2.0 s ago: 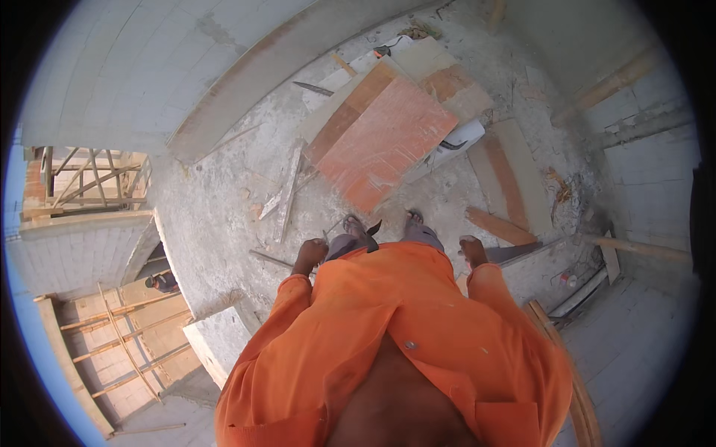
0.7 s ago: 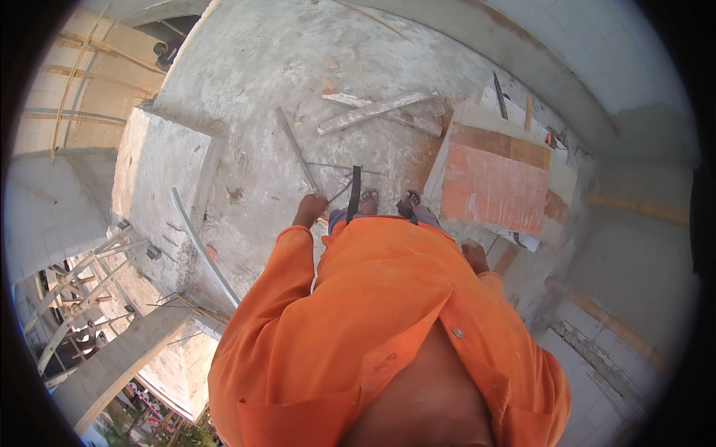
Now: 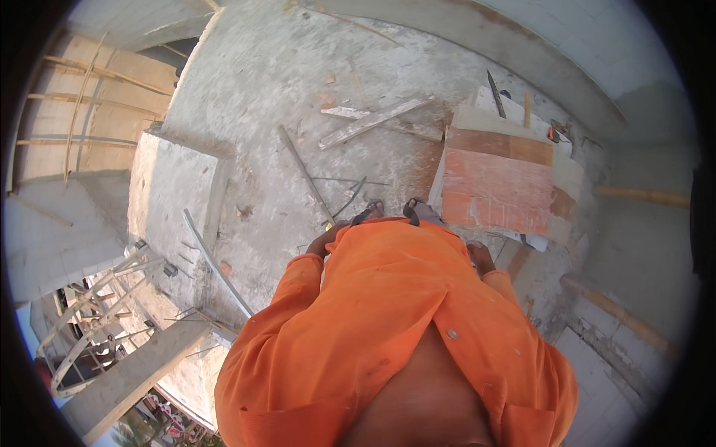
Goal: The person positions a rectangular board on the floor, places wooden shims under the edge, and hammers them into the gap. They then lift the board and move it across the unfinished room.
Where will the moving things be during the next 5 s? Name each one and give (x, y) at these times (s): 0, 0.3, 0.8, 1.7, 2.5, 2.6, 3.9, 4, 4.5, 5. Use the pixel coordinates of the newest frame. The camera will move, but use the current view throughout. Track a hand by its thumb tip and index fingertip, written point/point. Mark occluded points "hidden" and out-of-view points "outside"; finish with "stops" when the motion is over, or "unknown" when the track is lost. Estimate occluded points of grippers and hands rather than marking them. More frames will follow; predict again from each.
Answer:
left hand: (349, 236)/(350, 230) (332, 257)/(329, 257) (326, 257)/(326, 250) (281, 183)/(283, 184) (295, 95)/(299, 97) (295, 93)/(299, 96) (394, 45)/(391, 48) (399, 40)/(395, 43) (474, 42)/(472, 44) (486, 41)/(483, 43)
right hand: (468, 245)/(465, 244) (466, 249)/(464, 247) (465, 226)/(464, 225) (425, 156)/(423, 157) (379, 213)/(381, 212) (376, 214)/(377, 213) (428, 191)/(426, 190) (424, 190)/(421, 190) (363, 129)/(362, 133) (368, 71)/(368, 77)

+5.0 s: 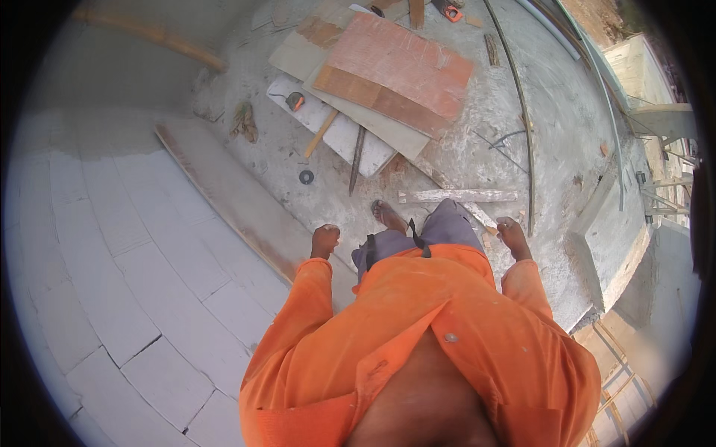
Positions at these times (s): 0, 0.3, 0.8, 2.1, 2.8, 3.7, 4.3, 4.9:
reddish rectangular plywood board: (394, 72) (394, 72) (394, 72) (402, 67) (541, 282) (536, 227) (512, 186) (514, 166)
claw hammer with wooden handle: (322, 132) (322, 132) (326, 125) (308, 243) (373, 270) (381, 231) (374, 220) (377, 223)
long timber batten with flaking white paint: (459, 196) (459, 196) (459, 196) (459, 196) (459, 196) (459, 196) (459, 196) (473, 193)
left hand: (337, 230)/(339, 230) (335, 234)/(337, 235) (327, 151)/(324, 152) (310, 252)/(302, 250) (369, 279)/(359, 271) (382, 237)/(373, 232) (373, 227)/(365, 225) (411, 184)/(408, 176)
right hand: (500, 226)/(498, 222) (488, 214)/(486, 209) (466, 184)/(470, 181) (435, 117)/(432, 118) (536, 318)/(535, 317) (564, 270)/(564, 266) (546, 214)/(546, 212) (548, 213)/(547, 209)

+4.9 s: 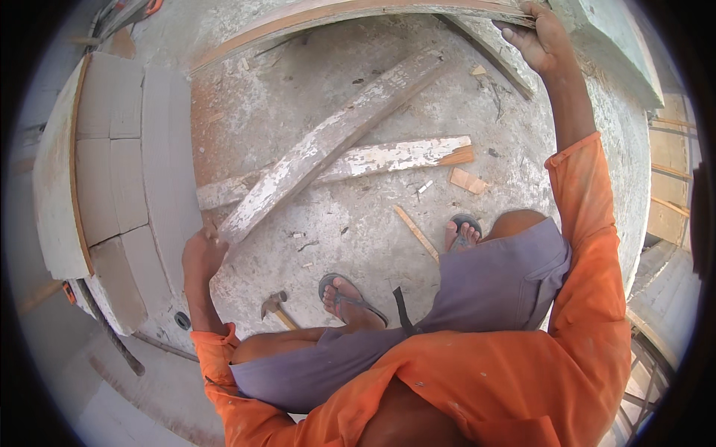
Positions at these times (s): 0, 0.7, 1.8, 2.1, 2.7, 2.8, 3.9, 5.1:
reddish rectangular plywood board: (358, 9) (381, 15) (359, 39) (359, 46) (364, 61) (361, 63) (330, 72) (335, 67)
long timber batten with flaking white paint: (330, 136) (348, 126) (371, 126) (367, 116) (365, 121) (364, 122) (370, 124) (370, 124)
left hand: (224, 246)/(215, 237) (321, 169)/(305, 131) (368, 135)/(364, 110) (376, 126)/(375, 100) (355, 137)/(349, 124) (345, 132)/(335, 123) (307, 130)/(296, 140) (288, 126)/(282, 137)
right hand: (519, 3)/(506, 0) (511, 23)/(497, 21) (513, 53)/(498, 40) (504, 72)/(495, 56) (487, 80)/(474, 77) (481, 74)/(468, 77) (453, 67)/(453, 77) (456, 57)/(450, 57)

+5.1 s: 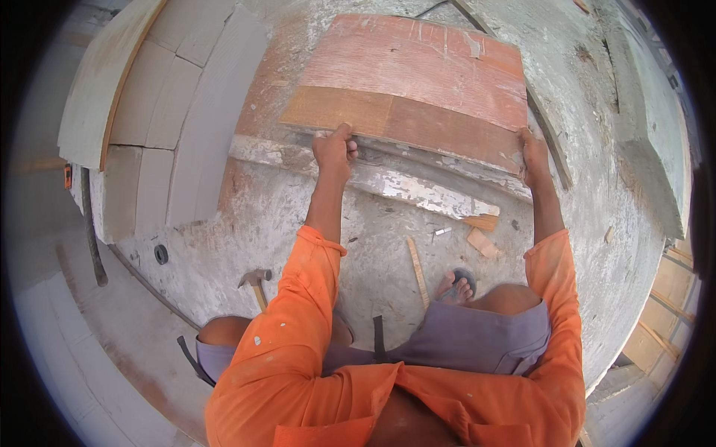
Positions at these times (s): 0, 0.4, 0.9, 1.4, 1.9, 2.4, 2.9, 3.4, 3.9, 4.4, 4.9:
reddish rectangular plywood board: (414, 89) (457, 22) (430, 29) (393, 100) (396, 103) (397, 99) (398, 99) (396, 101) (395, 102) (402, 100) (425, 98)
left hand: (349, 123)/(338, 130) outside (314, 20)/(311, 21) (344, 127)/(333, 127) (354, 131)/(343, 131) stops
right hand: (523, 127)/(516, 125) (586, 43)/(559, 37) (572, 71)/(550, 60) (510, 131)/(503, 135) (512, 136)/(511, 142) (512, 135)/(509, 140) (512, 135)/(508, 140) (512, 135)/(509, 142) (511, 135)/(508, 142) (506, 137)/(506, 144) (503, 134)/(507, 142)

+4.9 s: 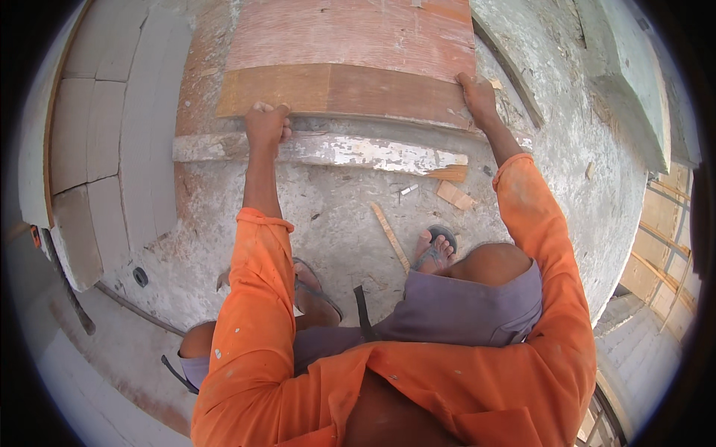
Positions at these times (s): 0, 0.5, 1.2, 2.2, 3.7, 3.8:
reddish rectangular plywood board: (351, 51) (347, 65) (305, 62) stops
claw hammer with wooden handle: (224, 280) (224, 280) hidden hidden (236, 293) (236, 292)
left hand: (286, 107)/(274, 113) (289, 105)/(278, 111) (279, 115)/(268, 127) (283, 205)/(282, 202) (262, 303)/(249, 305) (263, 304)/(251, 305)
right hand: (455, 76)/(461, 84) (459, 76)/(476, 73) (292, 84)/(291, 76) (394, 206)/(385, 201) (289, 94)/(288, 100) (283, 96)/(283, 100)

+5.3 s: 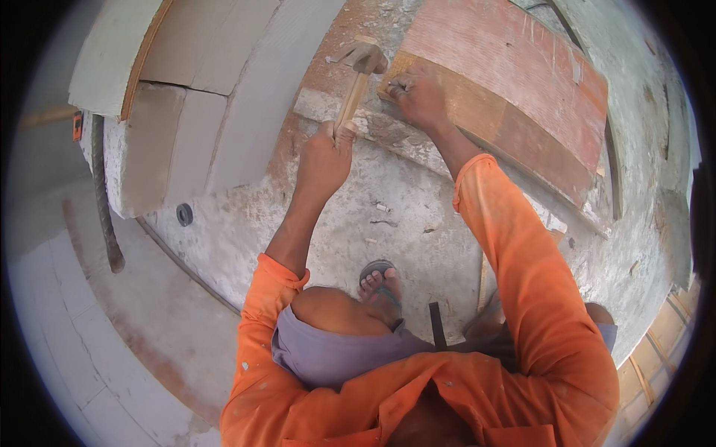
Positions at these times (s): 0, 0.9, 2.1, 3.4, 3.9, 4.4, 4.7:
claw hammer with wooden handle: (354, 96) (363, 116) (362, 126) (340, 248) stops
white-flecked timber batten with chipped end: (425, 151) (425, 151) (425, 151) (425, 151) (425, 151) (462, 169) (439, 231)
left hand: (356, 123)/(338, 138) (366, 136)/(345, 145) (370, 142)/(357, 152) (363, 215)/(357, 204) (413, 192)/(414, 176) (387, 150)/(403, 120) (356, 220)/(368, 190)
right hand: (394, 87)/(393, 83) (411, 98)/(408, 78) (407, 105)/(410, 77) (584, 213)/(587, 194) (571, 214)/(585, 199) (546, 243)/(561, 216) (542, 284)/(554, 253)

